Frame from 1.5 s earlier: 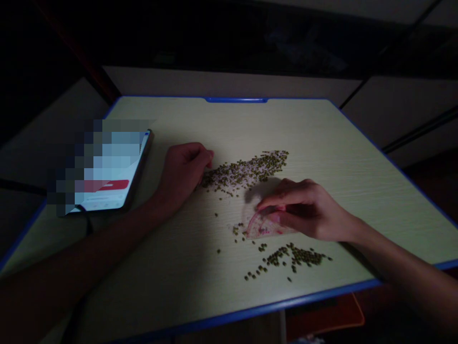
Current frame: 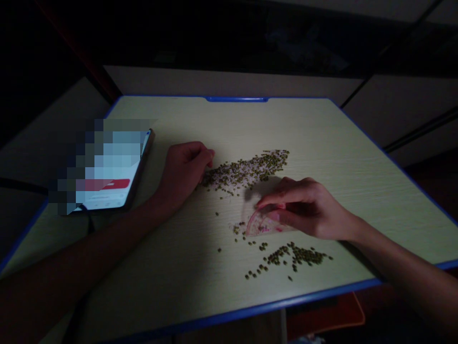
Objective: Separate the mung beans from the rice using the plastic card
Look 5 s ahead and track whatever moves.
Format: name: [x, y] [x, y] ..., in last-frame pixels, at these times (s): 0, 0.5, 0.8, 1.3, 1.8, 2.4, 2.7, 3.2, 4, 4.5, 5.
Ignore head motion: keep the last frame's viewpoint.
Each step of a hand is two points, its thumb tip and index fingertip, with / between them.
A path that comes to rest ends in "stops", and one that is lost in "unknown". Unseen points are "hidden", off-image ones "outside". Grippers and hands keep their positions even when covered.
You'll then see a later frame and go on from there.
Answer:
clear pink plastic protractor: [269, 221] [264, 221] [257, 224] [260, 225] [268, 210] [266, 213] [269, 217] [270, 218] [264, 219] [272, 210] [266, 209]
right hand: [269, 215]/[257, 215] [264, 215]/[251, 213] [255, 218]/[242, 217] [262, 220]/[249, 220] [269, 205]/[256, 204] [265, 207]/[252, 205] [269, 210]/[257, 210] [270, 212]/[257, 212] [263, 214]/[251, 213] [274, 207]/[259, 204] [269, 205]/[253, 204]

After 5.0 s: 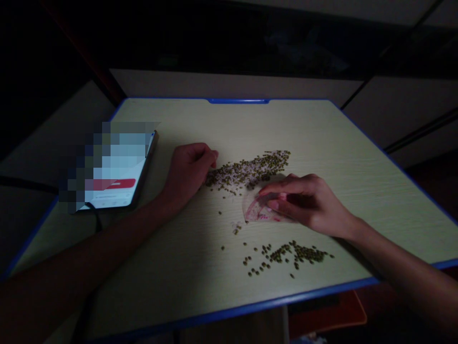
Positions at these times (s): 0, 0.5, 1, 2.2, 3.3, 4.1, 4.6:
clear pink plastic protractor: [268, 208] [274, 214] [268, 209] [263, 215] [262, 216] [257, 218] [256, 217]
right hand: [271, 204]/[256, 203] [274, 208]/[261, 209] [272, 205]/[257, 203] [265, 210]/[250, 209] [264, 211]/[249, 210] [256, 216]/[243, 212] [256, 213]/[244, 212]

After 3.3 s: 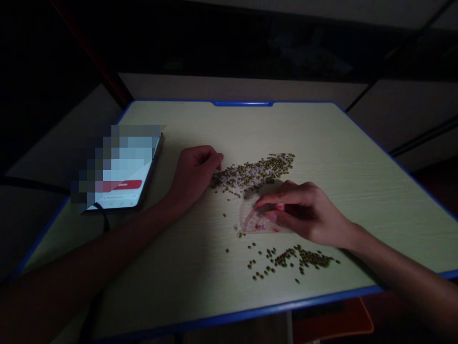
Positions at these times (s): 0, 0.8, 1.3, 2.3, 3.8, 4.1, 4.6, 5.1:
clear pink plastic protractor: [266, 219] [261, 221] [260, 220] [261, 228] [258, 232] [258, 228] [260, 220] [256, 220]
right hand: [269, 214]/[253, 212] [261, 219]/[248, 215] [261, 216]/[248, 215] [260, 223]/[249, 221] [261, 227]/[244, 222] [259, 223]/[244, 219] [261, 213]/[251, 212] [259, 215]/[247, 216]

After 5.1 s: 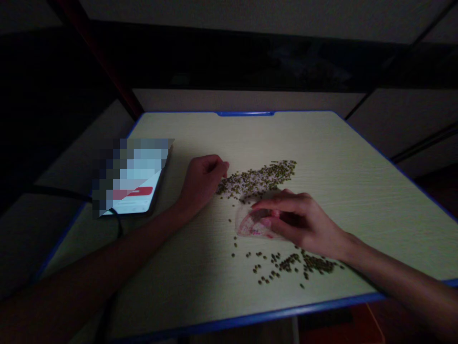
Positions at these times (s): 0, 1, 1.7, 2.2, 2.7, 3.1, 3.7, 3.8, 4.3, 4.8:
clear pink plastic protractor: [261, 225] [261, 231] [267, 221] [259, 202] [253, 207] [261, 215] [264, 216] [264, 219] [271, 219] [298, 216]
right hand: [264, 220]/[252, 221] [262, 227]/[248, 223] [268, 216]/[258, 206] [261, 199]/[248, 193] [258, 204]/[245, 196] [265, 212]/[252, 205] [264, 211]/[262, 210] [262, 213]/[260, 212] [268, 212]/[270, 209] [293, 208]/[296, 209]

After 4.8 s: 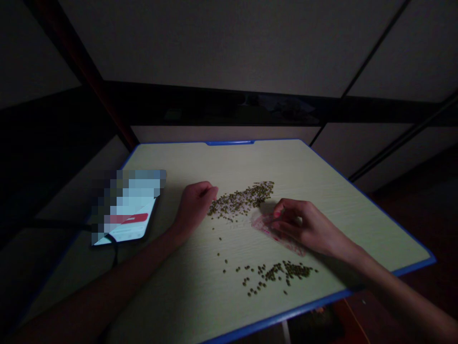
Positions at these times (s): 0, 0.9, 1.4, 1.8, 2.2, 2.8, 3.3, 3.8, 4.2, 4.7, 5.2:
clear pink plastic protractor: [279, 230] [263, 205] [260, 203] [259, 203] [257, 202] [254, 208] [254, 207] [253, 206] [253, 211] [253, 214] [251, 211]
right hand: [274, 224]/[277, 224] [262, 208]/[256, 211] [263, 206]/[255, 208] [260, 209]/[249, 211] [259, 209]/[247, 212] [257, 213]/[247, 217] [258, 213]/[249, 215] [256, 211]/[248, 213] [258, 214]/[251, 218] [258, 217]/[252, 221] [257, 214]/[251, 217]

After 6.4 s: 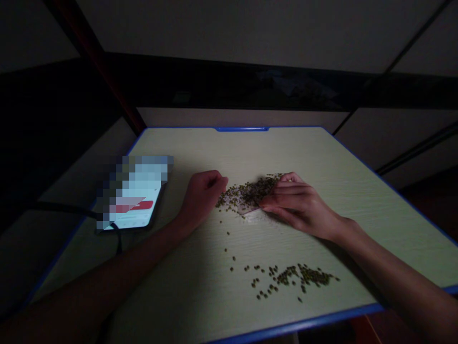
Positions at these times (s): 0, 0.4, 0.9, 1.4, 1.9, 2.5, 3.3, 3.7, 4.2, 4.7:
clear pink plastic protractor: [260, 207] [263, 211] [262, 213] [262, 213] [259, 212] [256, 209] [266, 228] [289, 237] [263, 231] [305, 229]
right hand: [267, 210]/[259, 214] [270, 214]/[263, 215] [268, 217]/[262, 219] [269, 215]/[264, 217] [266, 214]/[259, 216] [262, 210]/[255, 214] [282, 229]/[268, 239] [307, 240]/[291, 245] [276, 234]/[265, 244] [326, 235]/[309, 239]

